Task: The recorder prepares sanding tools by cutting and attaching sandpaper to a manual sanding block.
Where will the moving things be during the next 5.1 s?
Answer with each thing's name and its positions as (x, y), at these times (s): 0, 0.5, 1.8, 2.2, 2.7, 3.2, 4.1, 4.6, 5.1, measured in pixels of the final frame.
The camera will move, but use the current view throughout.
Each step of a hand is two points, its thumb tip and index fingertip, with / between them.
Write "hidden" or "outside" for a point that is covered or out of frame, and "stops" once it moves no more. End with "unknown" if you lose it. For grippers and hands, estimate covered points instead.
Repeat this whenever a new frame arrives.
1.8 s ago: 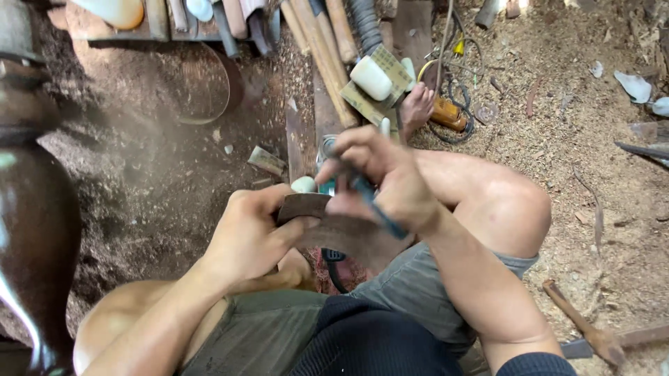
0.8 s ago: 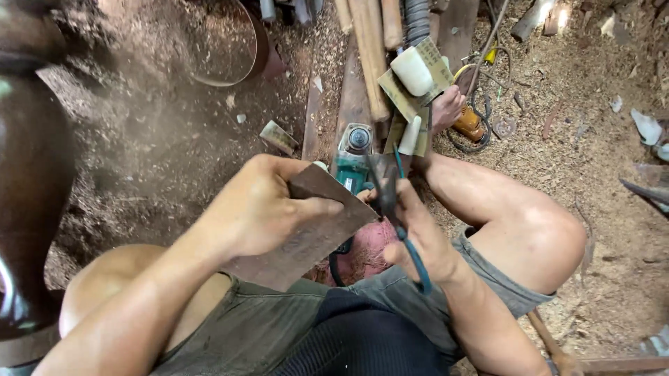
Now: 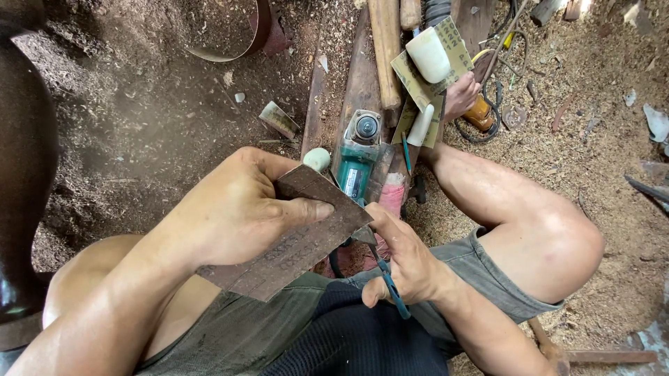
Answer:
scissors with teal handles: (368, 232) (377, 245) (435, 213) (415, 192) (455, 185) (450, 194) (372, 221) stops
brown sandpaper sheet: (293, 235) (293, 246) (296, 256) (333, 206) (352, 188) (334, 159) (295, 147) (307, 153) (296, 162)
left hand: (331, 211)/(329, 207) (327, 219)/(334, 209) (330, 229)/(344, 203) (317, 176)/(324, 165) (271, 150)/(309, 140) (334, 200)/(346, 182) (308, 171)/(312, 162) (315, 177)/(321, 165) (317, 187)/(321, 174)
right hand: (365, 307)/(359, 210) (357, 262)/(363, 227) (402, 238)/(422, 186) (382, 243)/(388, 185) (411, 216)/(426, 172) (414, 221)/(420, 181) (375, 274)/(361, 219) (361, 280)/(358, 210) (360, 269)/(366, 218)

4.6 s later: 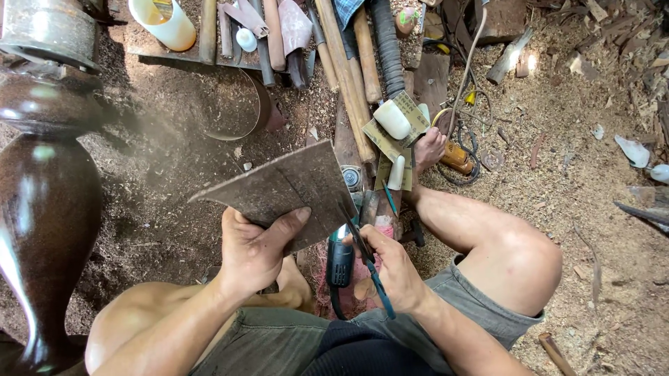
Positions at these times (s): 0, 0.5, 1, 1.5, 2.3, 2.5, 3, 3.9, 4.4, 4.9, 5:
scissors with teal handles: (363, 249) (363, 249) (362, 246) (369, 249) (356, 241) (363, 239) (368, 252) (367, 247) (370, 248) (372, 260) (372, 259)
brown sandpaper sheet: (293, 194) (284, 202) (288, 207) (306, 227) (293, 216) (313, 235) (316, 248) (337, 266) (343, 267) (341, 275) (341, 284)
left hand: (301, 213)/(305, 202) (303, 221)/(305, 210) (306, 225)/(308, 218) (325, 239)/(322, 229) (271, 198)/(264, 167) (296, 207)/(299, 197) (300, 217)/(300, 207) (318, 229)/(323, 213) (326, 230)/(330, 210) (328, 234)/(332, 219) (326, 236)/(332, 220)
right hand: (350, 300)/(348, 241) (352, 292)/(356, 247) (349, 279)/(354, 249) (346, 293)/(353, 236) (341, 264)/(359, 251) (344, 265)/(354, 237) (359, 269)/(363, 246) (347, 268)/(347, 235) (353, 267)/(354, 230) (355, 266)/(357, 249) (356, 265)/(358, 245)

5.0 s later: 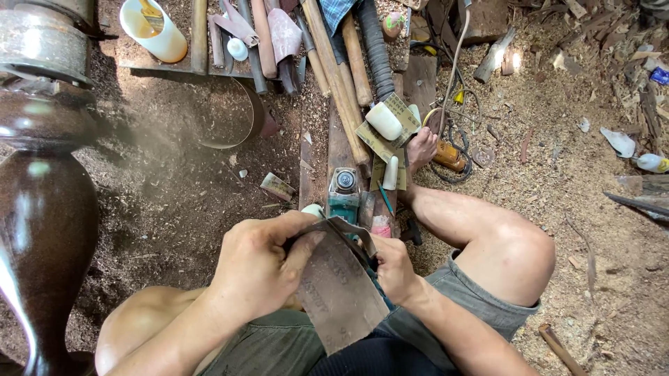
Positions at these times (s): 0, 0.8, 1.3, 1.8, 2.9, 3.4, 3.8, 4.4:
scissors with teal handles: (366, 259) (396, 223) (425, 199) (386, 229) (343, 252) (346, 264) (351, 272) (352, 270)
brown sandpaper sheet: (334, 284) (333, 288) (326, 223) (300, 226) (282, 227) (287, 234) (289, 242) (293, 246)
left hand: (318, 237)/(323, 222) (320, 246)/(320, 227) (313, 199)/(298, 160) (307, 203)/(287, 187) (295, 213)/(274, 197) (301, 224)/(282, 207) (302, 237)/(283, 216) (308, 241)/(290, 218)
right hand: (350, 265)/(351, 246) (379, 245)/(373, 233) (376, 226)/(380, 210) (371, 260)/(381, 230) (344, 318)/(324, 231) (342, 331)/(326, 231) (351, 330)/(329, 246) (344, 314)/(331, 249)

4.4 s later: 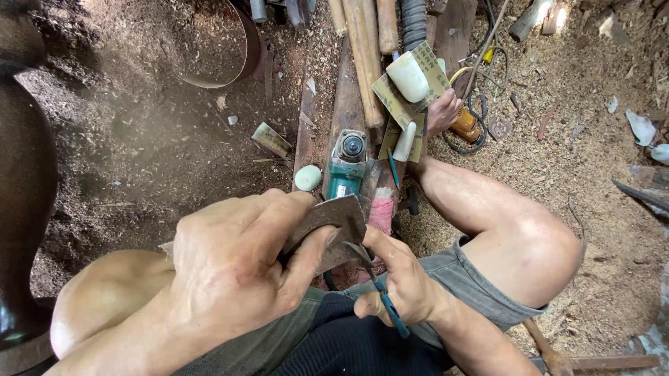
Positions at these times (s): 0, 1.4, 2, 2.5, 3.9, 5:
scissors with teal handles: (365, 261) (368, 247) (365, 264) (358, 259) (364, 241) (363, 263)
brown sandpaper sheet: (308, 238) (300, 242) (296, 252) (300, 245) (280, 229) (272, 277)
left hand: (325, 232)/(308, 204) (299, 204)/(286, 195) (315, 231)/(311, 202) (314, 235)/(313, 177) (302, 210)/(309, 181) (326, 257)/(287, 236)
right hand: (354, 311)/(341, 232) (361, 323)/(352, 219) (390, 333)/(334, 255) (363, 320)/(344, 256) (370, 319)/(345, 229) (394, 317)/(333, 261)

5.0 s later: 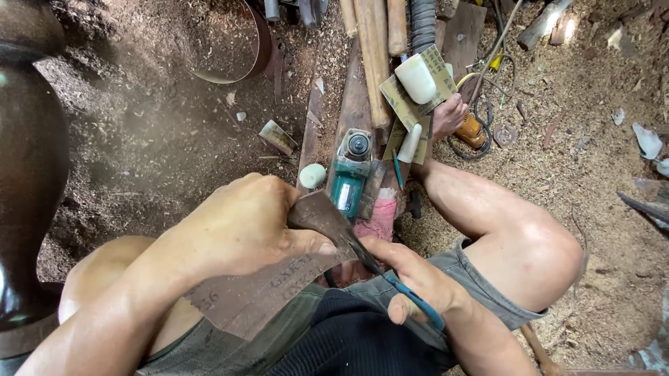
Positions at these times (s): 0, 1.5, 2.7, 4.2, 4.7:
brown sandpaper sheet: (280, 269) (281, 252) (294, 293) (305, 307) (299, 302)
left hand: (335, 252)/(296, 231) (318, 223)/(333, 205) (310, 257)/(321, 250) (326, 275)/(341, 270) (327, 268)/(337, 259)
right hand: (399, 316)/(340, 259) (367, 327)/(357, 225) (354, 322)/(367, 240) (351, 315)/(371, 232) (367, 327)/(366, 228)

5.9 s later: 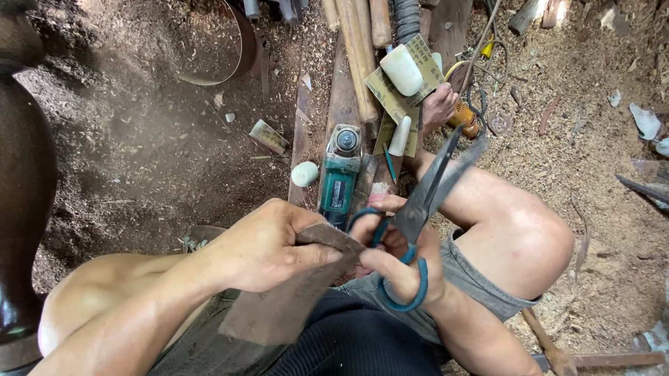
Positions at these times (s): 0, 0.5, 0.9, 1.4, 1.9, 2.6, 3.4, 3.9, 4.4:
scissors with teal handles: (413, 217) (353, 254) (352, 267) (352, 280) (356, 280) (356, 283) (352, 286) (353, 283) (434, 212)
brown sandpaper sheet: (293, 287) (270, 277) (272, 307) (282, 314) (300, 311) (304, 316) (309, 321) (307, 320) (290, 310)
left hand: (337, 260)/(338, 248) (302, 241)/(315, 233) (296, 263)/(303, 254) (294, 278)/(303, 270) (307, 289)/(314, 277) (313, 298)/(322, 288) (315, 293)/(313, 302) (307, 294)/(321, 296) (317, 272)/(322, 258)
right hand: (370, 260)/(375, 201) (352, 332)/(343, 223) (347, 345)/(342, 229) (345, 338)/(348, 245) (343, 342)/(349, 239) (346, 342)/(352, 242) (344, 350)/(348, 242) (345, 344)/(348, 244) (406, 280)/(391, 201)

